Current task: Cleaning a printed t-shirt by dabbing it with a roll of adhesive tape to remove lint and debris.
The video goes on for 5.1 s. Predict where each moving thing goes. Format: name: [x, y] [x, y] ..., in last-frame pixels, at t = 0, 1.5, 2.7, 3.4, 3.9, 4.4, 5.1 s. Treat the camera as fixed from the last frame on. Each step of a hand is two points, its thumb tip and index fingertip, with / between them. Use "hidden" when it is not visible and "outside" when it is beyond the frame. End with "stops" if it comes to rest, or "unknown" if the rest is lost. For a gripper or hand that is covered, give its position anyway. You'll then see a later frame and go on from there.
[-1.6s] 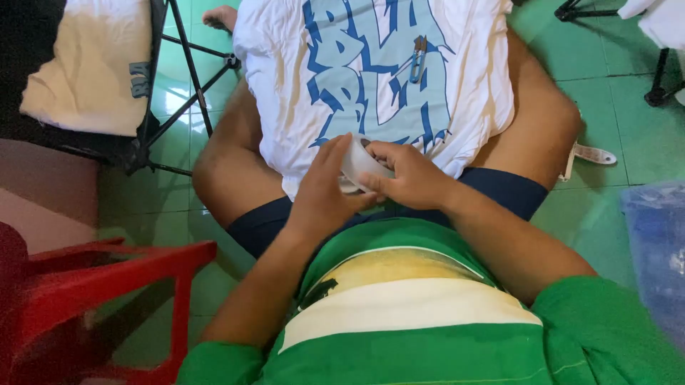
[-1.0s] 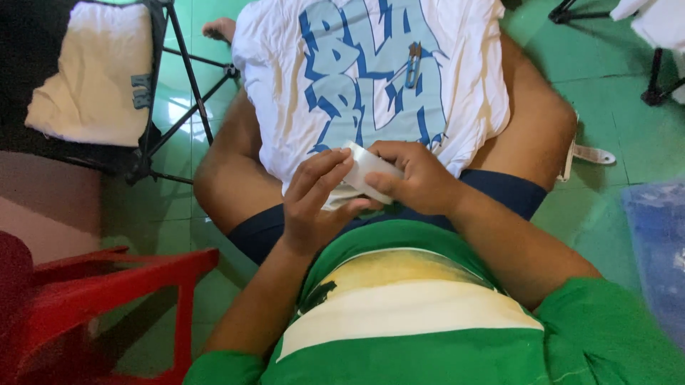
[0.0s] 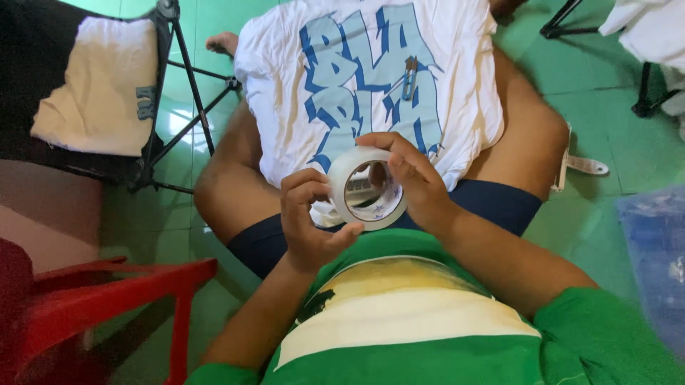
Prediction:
roll of clear adhesive tape: [367, 188] [378, 201] [395, 166] [380, 202] [381, 195] [381, 195] [385, 188]
left hand: [364, 229]/[327, 191] [357, 188]/[353, 181] [403, 209]/[368, 167] [362, 201]/[361, 176] [360, 191]/[348, 190] [369, 219]/[350, 183] [372, 218]/[350, 168]
right hand: [400, 154]/[361, 140] [385, 166]/[360, 164] [437, 139]/[415, 129] [394, 165]/[384, 185] [406, 151]/[375, 170] [418, 152]/[378, 165] [422, 138]/[381, 155]

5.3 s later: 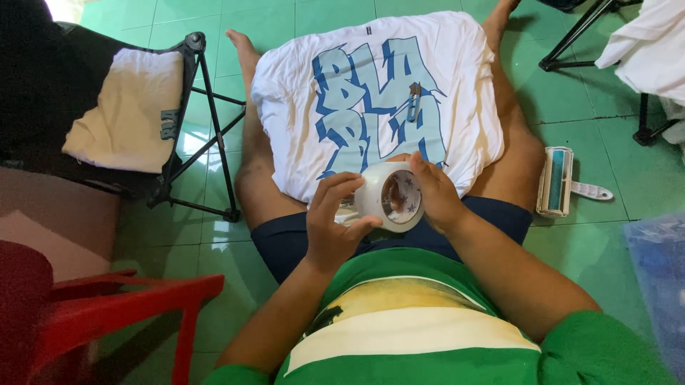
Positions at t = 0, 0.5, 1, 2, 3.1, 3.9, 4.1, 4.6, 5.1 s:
roll of clear adhesive tape: [391, 197] [407, 183] [405, 188] [404, 186] [425, 149] [429, 152] [430, 151] [467, 129] [467, 132]
left hand: [383, 221]/[360, 179] [376, 176]/[378, 171] [372, 177]/[375, 181] [377, 185]/[370, 170] [334, 156]/[318, 154] [232, 166]/[233, 167] [223, 170]/[237, 164] [220, 174]/[244, 189] [266, 180]/[276, 171]
right hand: [419, 149]/[385, 175] [432, 132]/[404, 171] [427, 140]/[399, 169] [430, 137]/[398, 159] [462, 121]/[422, 132] [461, 123]/[425, 134] [462, 124]/[428, 135] [509, 110]/[470, 108] [507, 112]/[473, 108]

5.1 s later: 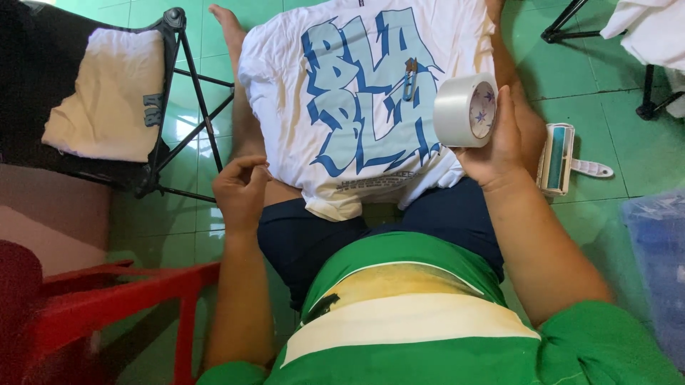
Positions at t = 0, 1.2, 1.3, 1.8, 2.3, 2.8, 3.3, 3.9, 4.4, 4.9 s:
roll of clear adhesive tape: [466, 111] [454, 116] [454, 116] [454, 117] [452, 118] [452, 118] [449, 120] [449, 121] [445, 122] [443, 125]
left hand: [255, 167]/[265, 158] [322, 181]/[320, 171] [337, 184]/[329, 184] [336, 186]/[347, 182] [330, 183]/[344, 178] [335, 186]/[343, 173] [358, 201]/[350, 203] [352, 195]/[366, 190] [332, 198]/[344, 207] [351, 198]/[360, 196]
right hand: [508, 89]/[472, 85] [492, 88]/[452, 93] [492, 88]/[452, 94] [489, 91]/[451, 95] [489, 89]/[451, 94] [492, 91]/[452, 96] [488, 95]/[450, 99] [486, 96]/[450, 102] [484, 96]/[446, 105] [481, 96]/[445, 105]

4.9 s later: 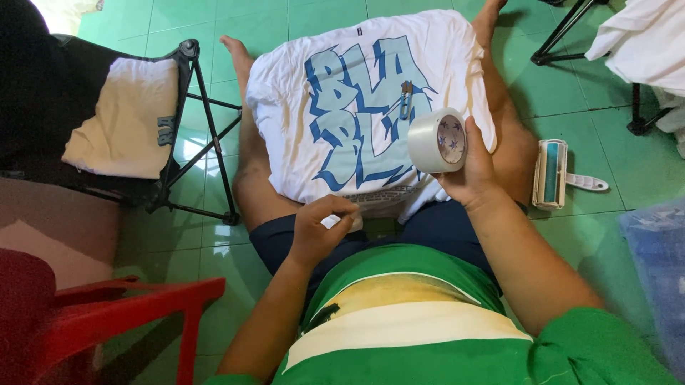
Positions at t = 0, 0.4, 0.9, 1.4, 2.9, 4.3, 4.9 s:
left hand: [350, 211]/[359, 207] [329, 199]/[346, 204] [332, 198]/[342, 211] [358, 212]/[358, 211] [357, 224]/[365, 226] [355, 216]/[341, 220] [343, 213]/[355, 206]

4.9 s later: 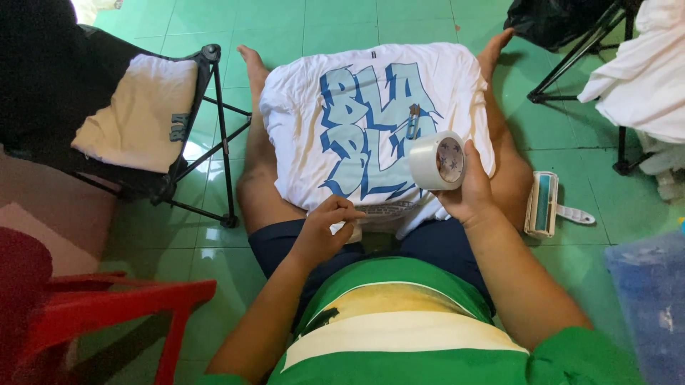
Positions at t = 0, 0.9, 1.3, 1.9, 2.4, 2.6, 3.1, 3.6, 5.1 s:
roll of clear adhesive tape: [437, 161] [436, 161] [435, 162] [435, 162] [432, 168] [432, 168] [417, 180] [403, 185] [403, 222]
left hand: [351, 220]/[363, 214] [349, 208]/[349, 205] [339, 199]/[330, 232] [339, 203]/[354, 194] [17, 244]/[113, 222] [256, 105]/[150, 31] [412, 208]/[410, 152] [390, 201]/[383, 175] [392, 249]/[379, 199]
right hand: [471, 141]/[438, 148] [471, 140]/[439, 145] [470, 140]/[438, 145] [469, 141]/[439, 147] [463, 147]/[436, 146] [464, 148]/[436, 147] [450, 153]/[418, 161] [436, 163]/[396, 173] [414, 187]/[380, 192]

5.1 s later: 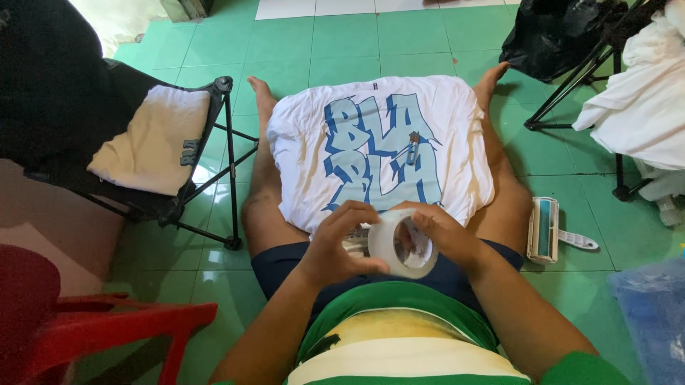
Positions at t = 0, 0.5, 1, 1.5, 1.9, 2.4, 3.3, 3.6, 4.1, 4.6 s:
roll of clear adhesive tape: [404, 244] [406, 250] [407, 255] [407, 244] [406, 257] [406, 253] [408, 249] [410, 249] [413, 253] [414, 265]
left hand: [392, 271]/[380, 221] [398, 282]/[393, 219] [393, 283]/[394, 227] [392, 269]/[384, 224] [395, 290]/[396, 226] [397, 285]/[395, 225] [395, 282]/[392, 213] [402, 282]/[398, 219] [405, 291]/[396, 228] [413, 312]/[401, 239]
right hand: [414, 210]/[382, 215] [411, 218]/[381, 222] [410, 227]/[382, 223] [414, 214]/[385, 211] [401, 227]/[379, 225] [406, 224]/[380, 220] [409, 220]/[383, 213] [405, 226]/[382, 213] [414, 230]/[385, 216] [417, 237]/[379, 230]

